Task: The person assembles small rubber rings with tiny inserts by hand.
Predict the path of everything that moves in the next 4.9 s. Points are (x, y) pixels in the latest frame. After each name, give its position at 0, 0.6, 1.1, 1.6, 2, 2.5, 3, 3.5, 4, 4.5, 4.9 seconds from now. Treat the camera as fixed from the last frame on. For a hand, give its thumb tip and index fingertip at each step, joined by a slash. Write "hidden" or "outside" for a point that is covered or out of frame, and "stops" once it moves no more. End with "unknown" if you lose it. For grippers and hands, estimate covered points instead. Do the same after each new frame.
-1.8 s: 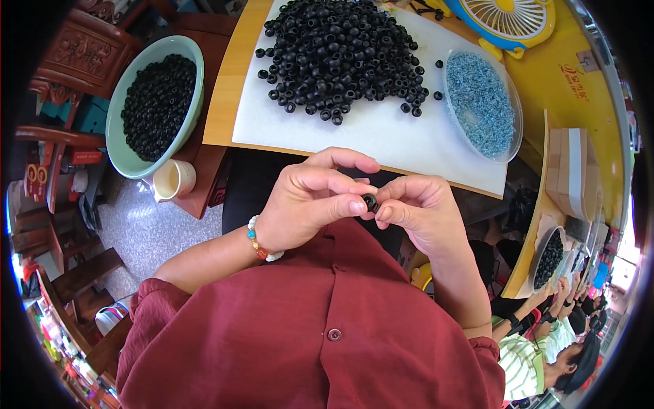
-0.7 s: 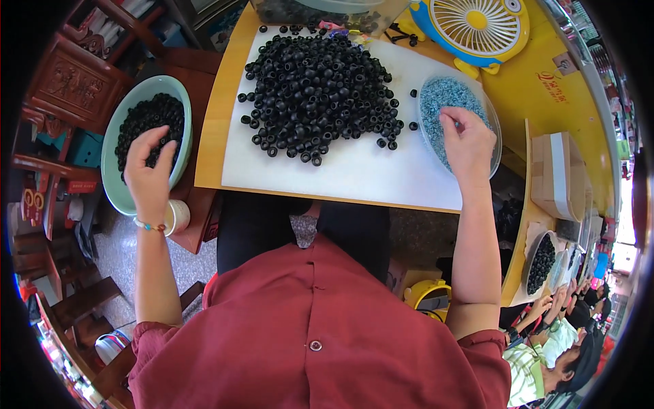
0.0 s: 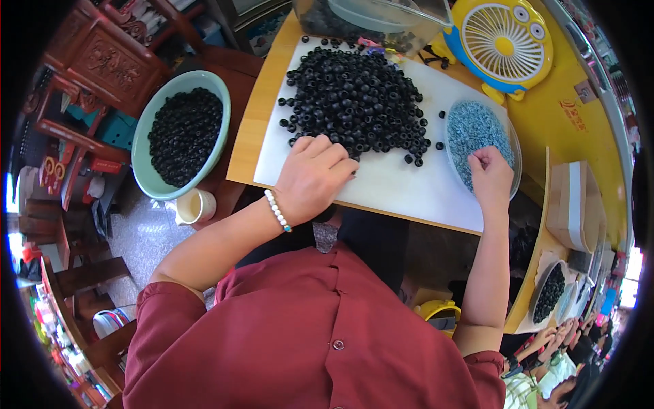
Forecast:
black rubber ring: (357, 177) (369, 186) (369, 215) (372, 221) (373, 226) (360, 198) (360, 196) (364, 206) (368, 227) (365, 227) (370, 233)
tiny blue insert: hidden (435, 182) (389, 216) (378, 222) (370, 212) (360, 199) (361, 197) (365, 205) hidden hidden hidden
small black plug: hidden hidden hidden hidden hidden hidden hidden (407, 180) (379, 229) (374, 230) (376, 234)
left hand: (346, 172)/(354, 165) (358, 183)/(375, 171) (357, 208)/(373, 195) (365, 214)/(378, 206) (366, 217)/(381, 214) (349, 187)/(367, 191) (349, 185)/(366, 190) (351, 196)/(370, 194) (357, 215)/(376, 215) (357, 211)/(375, 217) (361, 219)/(374, 218)
right hand: (475, 155)/(477, 154) (446, 182)/(444, 173) (401, 220)/(401, 207) (388, 224)/(391, 219) (378, 225)/(387, 222) (442, 94)/(437, 90) (430, 98)/(428, 98) (414, 180)/(412, 167) (389, 232)/(387, 218) (385, 232)/(383, 225) (390, 233)/(385, 223)

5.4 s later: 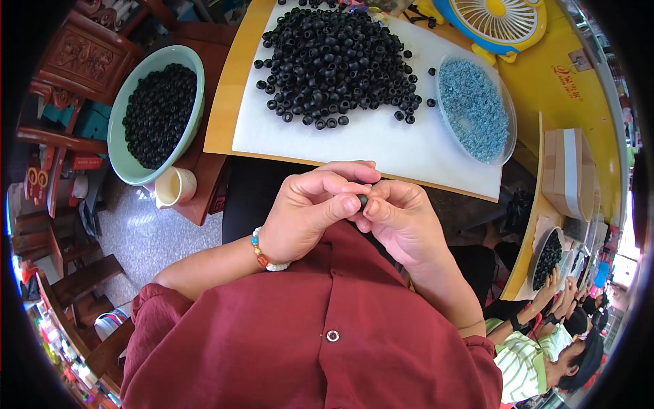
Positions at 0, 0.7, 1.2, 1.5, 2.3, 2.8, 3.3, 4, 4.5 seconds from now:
black rubber ring: (343, 121) (343, 121) (343, 121) (346, 119) (333, 121) (331, 123) (363, 176) (365, 183) (350, 157)
tiny blue insert: hidden hidden hidden hidden (388, 163) (396, 169) (371, 183) (364, 184) (350, 160)
left hand: (355, 197)/(369, 193) (164, 103)/(161, 91) (338, 132)/(339, 121) (345, 124)/(343, 117) (353, 145)/(355, 149) (333, 128)/(332, 119) (353, 179)/(364, 160) (359, 187)/(364, 176) (342, 161)/(352, 147)
right hand: (376, 202)/(369, 201) (471, 105)/(471, 99) (469, 109)/(471, 107) (467, 110)/(467, 109) (397, 166)/(395, 155) (404, 171)/(404, 161) (384, 187)/(383, 176) (372, 186)/(383, 182) (428, 47)/(424, 46)

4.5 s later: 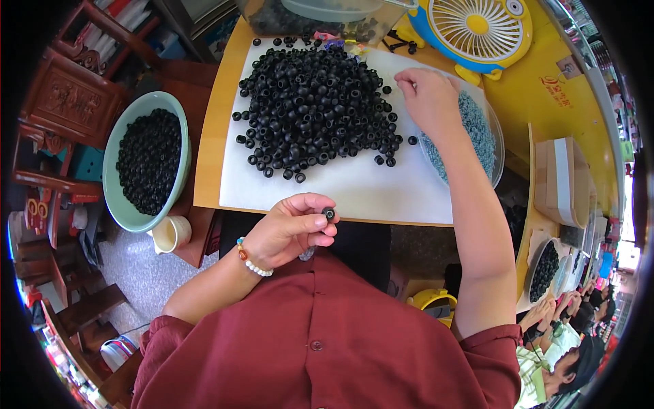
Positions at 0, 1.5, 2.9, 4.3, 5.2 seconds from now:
black rubber ring: (328, 214) (339, 245) (341, 260) (331, 288) hidden
small black plug: hidden (351, 244) (349, 261) (335, 285) hidden
left hand: (322, 215)/(331, 201) (334, 243)/(345, 224) (338, 257)/(348, 246) (332, 294)/(344, 275) (174, 159)/(170, 145)
right hand: (407, 80)/(403, 79) (361, 245)/(357, 231) (357, 263)/(355, 259) (346, 283)/(340, 281) (449, 151)/(450, 148)

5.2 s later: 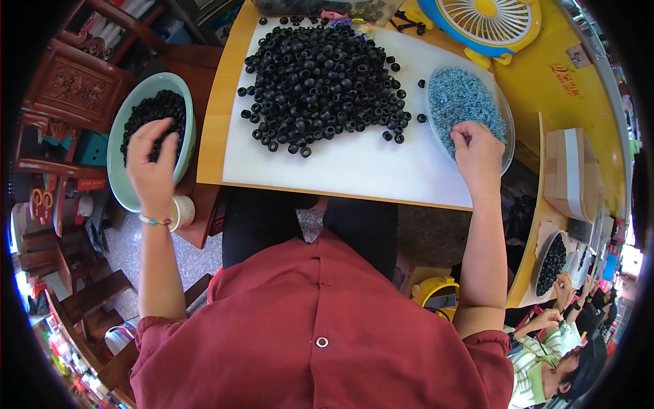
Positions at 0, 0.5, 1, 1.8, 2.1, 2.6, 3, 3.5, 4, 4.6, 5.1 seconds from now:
black rubber ring: (306, 151) (308, 150) (365, 209) (354, 223) (346, 199) (338, 186) (341, 190) (340, 198) (353, 220) (353, 224) (349, 238)
tiny blue insert: hidden hidden (383, 206) (357, 223) (348, 199) (340, 186) (342, 190) (341, 198) hidden hidden hidden
small black plug: hidden hidden hidden hidden hidden hidden hidden (398, 133) (370, 222) (363, 229) (351, 237)
left hand: (176, 136)/(173, 121) (305, 155)/(308, 143) (359, 216)/(369, 190) (350, 228)/(365, 212) (341, 199)/(354, 183) (331, 186)/(339, 171) (331, 192)/(343, 174) (330, 199)/(343, 182) (341, 219)/(355, 202) (343, 221)/(356, 207) (341, 241)/(352, 227)
right hand: (459, 131)/(460, 129) (462, 132)/(465, 128) (396, 208)/(398, 205) (370, 218)/(384, 218) (370, 187)/(375, 183) (403, 74)/(404, 75) (399, 78)/(399, 75) (409, 134)/(404, 120) (378, 228)/(379, 210) (372, 230)/(369, 215) (366, 236)/(355, 237)

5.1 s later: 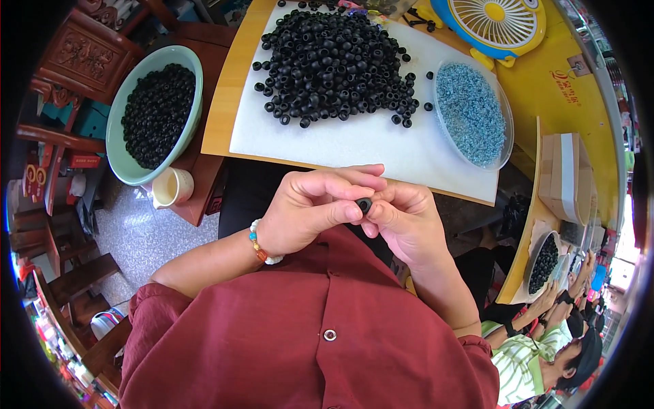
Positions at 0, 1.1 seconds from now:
black rubber ring: (364, 206) (330, 162)
small black plug: (366, 206) (332, 162)
left hand: (356, 208)/(367, 194) (321, 162)/(331, 147)
right hand: (380, 204)/(368, 207) (368, 176)/(370, 172)

